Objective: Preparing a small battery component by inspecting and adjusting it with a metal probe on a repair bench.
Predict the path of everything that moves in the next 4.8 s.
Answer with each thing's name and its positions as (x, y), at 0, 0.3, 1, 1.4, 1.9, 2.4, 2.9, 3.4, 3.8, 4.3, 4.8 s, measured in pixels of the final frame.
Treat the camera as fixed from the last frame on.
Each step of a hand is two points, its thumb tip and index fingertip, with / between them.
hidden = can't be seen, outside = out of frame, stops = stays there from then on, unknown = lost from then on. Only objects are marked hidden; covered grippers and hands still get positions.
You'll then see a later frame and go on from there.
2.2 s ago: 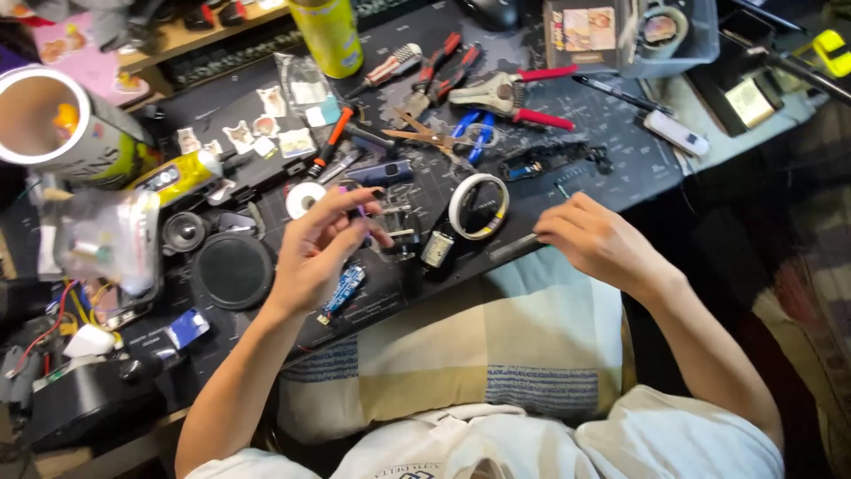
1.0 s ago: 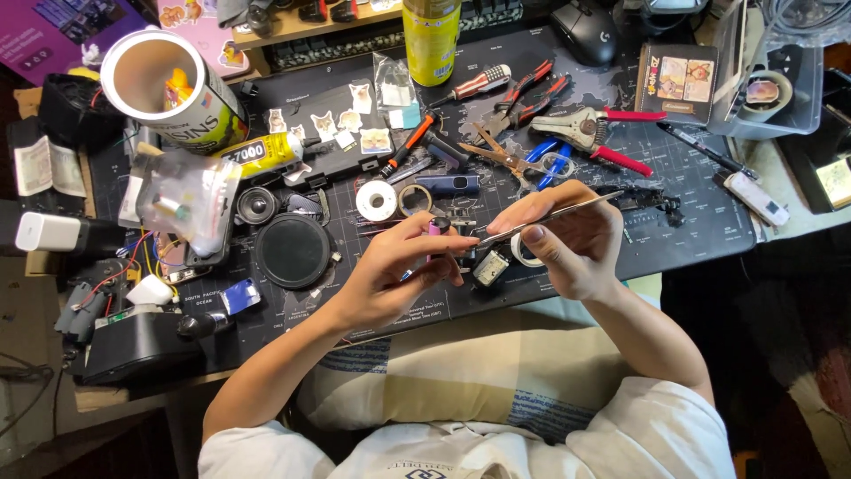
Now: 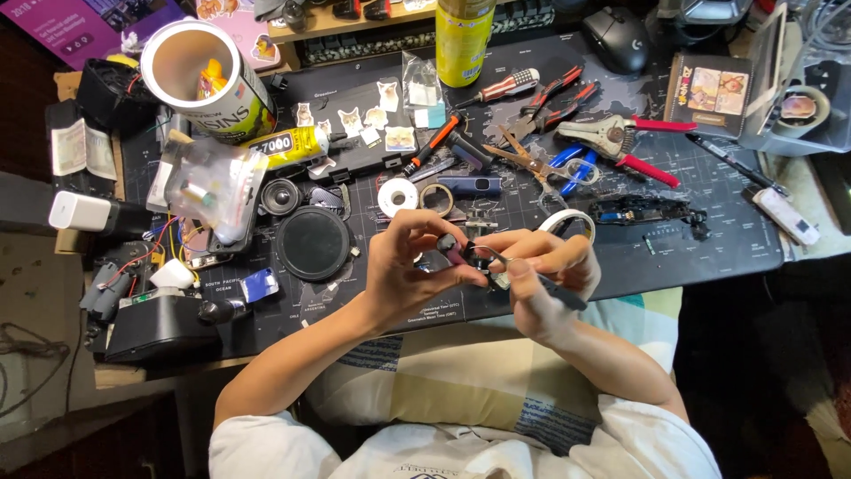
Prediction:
curved metal tweezers: (532, 277) (514, 278) (505, 281) (497, 288) (489, 292) (494, 293) (494, 294) (506, 281) stops
left hand: (481, 275)/(450, 231) (476, 269)/(440, 234) (473, 262)/(436, 238) (472, 256)/(436, 236) (470, 249)/(435, 234) (474, 251)/(435, 234) (474, 248)/(440, 234) (470, 255)/(434, 235) stops
right hand: (514, 263)/(539, 272) (495, 263)/(517, 273) (483, 268)/(503, 275) (471, 274)/(490, 283) (466, 281)/(481, 287) (469, 281)/(488, 286) (468, 281)/(489, 286) (477, 273)/(499, 271) (470, 276)/(491, 273) (475, 279)/(494, 273) (478, 277)/(496, 272)

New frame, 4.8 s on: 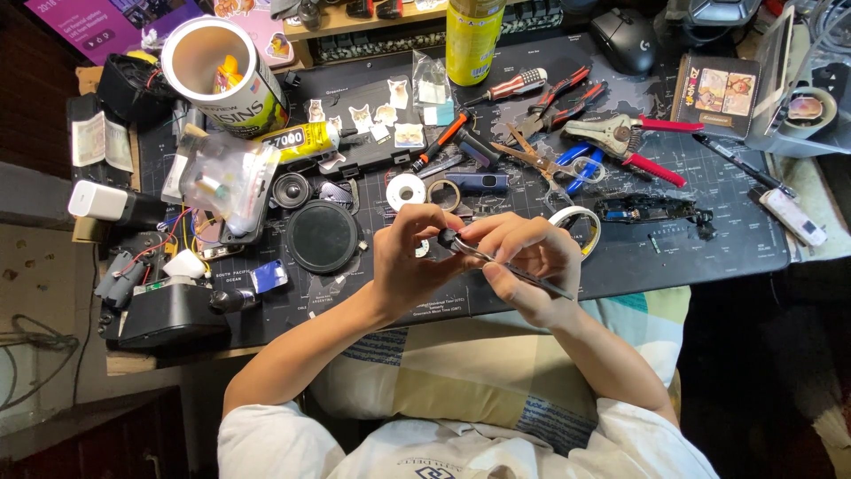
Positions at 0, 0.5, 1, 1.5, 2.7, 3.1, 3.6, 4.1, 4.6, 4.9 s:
small purple battery with black end: (451, 239) (451, 240) (451, 240) (453, 243) (454, 246) (455, 247) (453, 248) (453, 250) (467, 254) (473, 259)
curved metal tweezers: (515, 270) (517, 268) (517, 273) (520, 270) (523, 269) (521, 267) (520, 267) (518, 270) (546, 276) (544, 270)
left hand: (479, 253)/(442, 229) (481, 254)/(442, 229) (482, 255)/(442, 229) (483, 261)/(445, 232) (485, 265)/(449, 235) (484, 263)/(449, 234) (482, 265)/(447, 236) (482, 266)/(447, 240) (491, 280)/(477, 235) (486, 293)/(485, 238)
right hand: (483, 267)/(501, 264) (485, 265)/(503, 261) (484, 267)/(504, 264) (491, 265)/(507, 261) (493, 262)/(509, 260) (494, 261)/(509, 259) (496, 261)/(510, 259) (497, 266)/(512, 264) (521, 289)/(516, 270) (496, 268)/(494, 267)

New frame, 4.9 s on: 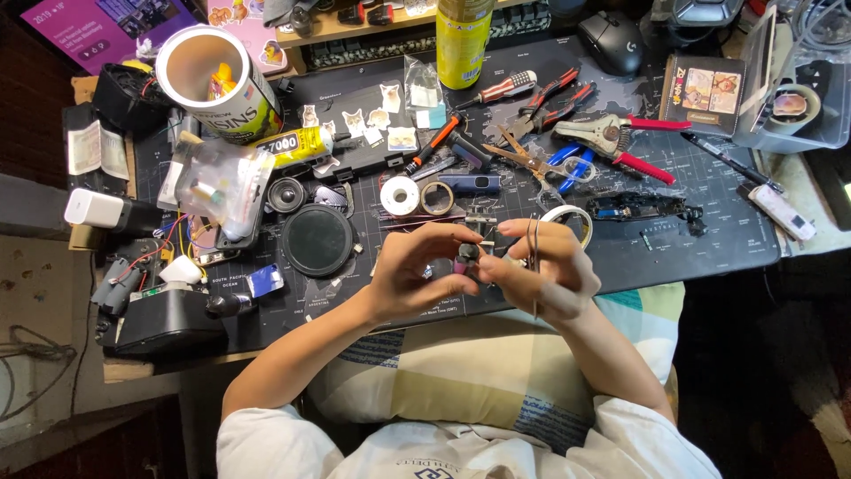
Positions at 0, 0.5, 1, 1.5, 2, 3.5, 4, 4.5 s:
small purple battery with black end: (465, 257) (468, 262) (467, 248) (466, 244) (465, 245) (468, 249) (471, 248) (445, 197)
curved metal tweezers: (535, 266) (530, 266) (524, 254) (526, 254) (513, 258) (533, 246) (535, 246) (506, 174)
left hand: (479, 290)/(477, 236) (478, 292)/(480, 238) (447, 247)/(487, 230) (472, 252)/(484, 229) (466, 251)/(490, 226) (474, 263)/(491, 235) (473, 262)/(492, 237) (450, 212)/(464, 177)
right hand: (487, 265)/(485, 264) (488, 266)/(483, 262) (482, 245)/(483, 247) (481, 242)/(483, 249) (479, 244)/(472, 252) (483, 249)/(490, 243) (481, 250)/(491, 242) (456, 198)/(464, 178)

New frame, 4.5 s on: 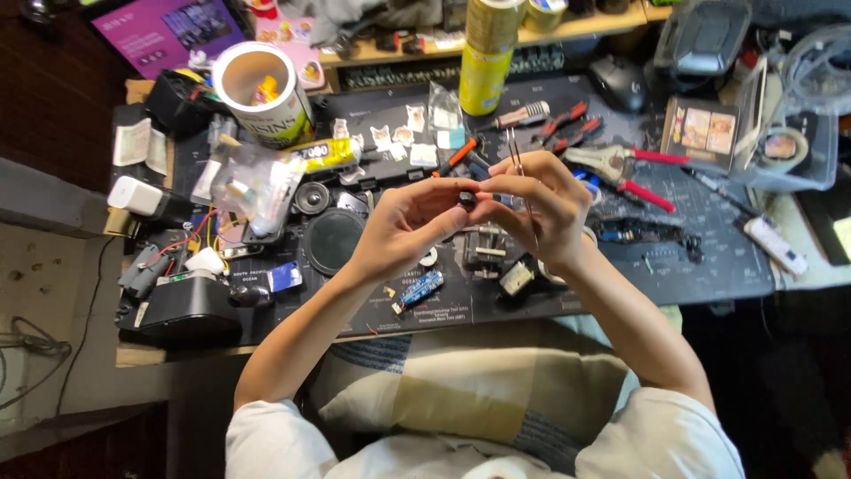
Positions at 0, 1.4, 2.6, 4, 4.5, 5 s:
curved metal tweezers: (523, 184) (524, 157) (522, 172) (522, 199) (518, 199) (514, 208)
left hand: (470, 213)/(484, 184) (477, 198)/(485, 170) (466, 192)/(480, 177) (456, 184)/(466, 164) stops
right hand: (477, 202)/(484, 186) (483, 183)/(488, 170) (481, 186)/(488, 177) (504, 194)/(509, 184) (497, 192)/(500, 188) (492, 205)/(495, 203)

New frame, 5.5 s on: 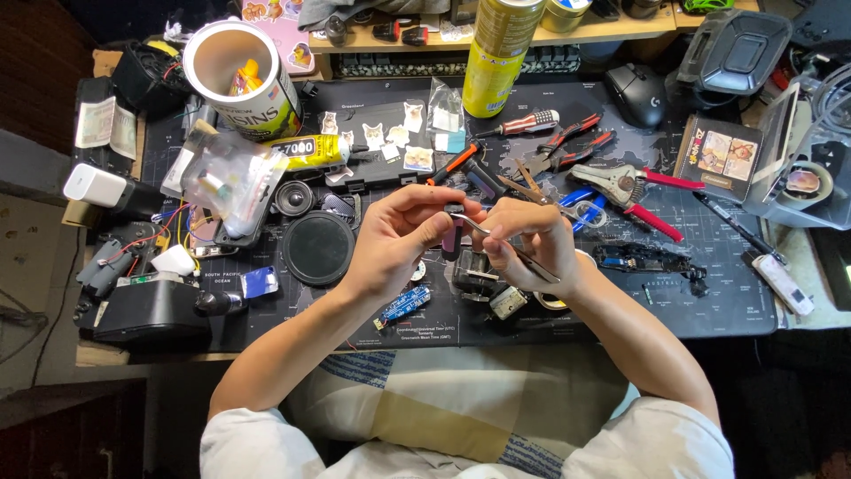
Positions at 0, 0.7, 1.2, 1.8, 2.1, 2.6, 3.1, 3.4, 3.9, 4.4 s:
right hand: (479, 240)/(490, 233) (481, 243)/(489, 241) (482, 244)/(488, 241) (485, 249)/(487, 244) (478, 250)/(482, 249) (489, 253)/(491, 255) (488, 252)/(489, 256) (483, 253)/(486, 264) (482, 258)/(484, 263) (483, 261)/(485, 264)

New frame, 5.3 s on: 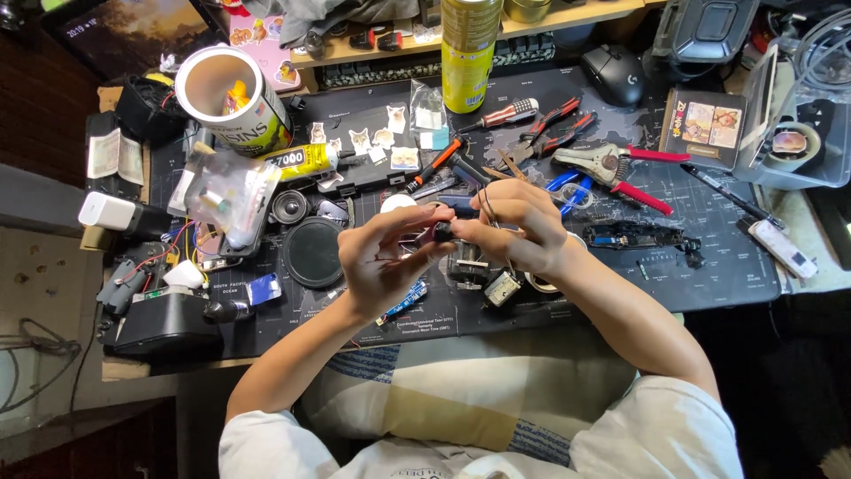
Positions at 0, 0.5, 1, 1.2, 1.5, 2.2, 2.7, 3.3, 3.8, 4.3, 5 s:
small purple battery with black end: (437, 234) (438, 233) (430, 237) (429, 238) (427, 238) (425, 229) (420, 206) (346, 281) (319, 272) hidden hidden
curved metal tweezers: (495, 222) (501, 224) (485, 231) (483, 228) (473, 228) (560, 188) (691, 233) (608, 290) (601, 287) (594, 285) (594, 285)
left hand: (450, 249)/(431, 211) (452, 247)/(441, 214) (458, 244)/(442, 206) (460, 245)/(443, 206) (455, 248)/(447, 215) (448, 233)/(435, 214) (425, 219)/(433, 186) (355, 297)/(357, 265) (321, 288)/(334, 267) (433, 211)/(421, 187) (444, 203)/(425, 209)
right hand: (476, 222)/(457, 228) (475, 218)/(460, 225) (458, 222)/(456, 239) (460, 218)/(451, 238) (455, 219)/(447, 241) (517, 192)/(524, 182) (672, 220)/(659, 222) (642, 287)/(624, 259) (548, 253)/(519, 238) (461, 187)/(453, 185) (470, 206)/(467, 176)

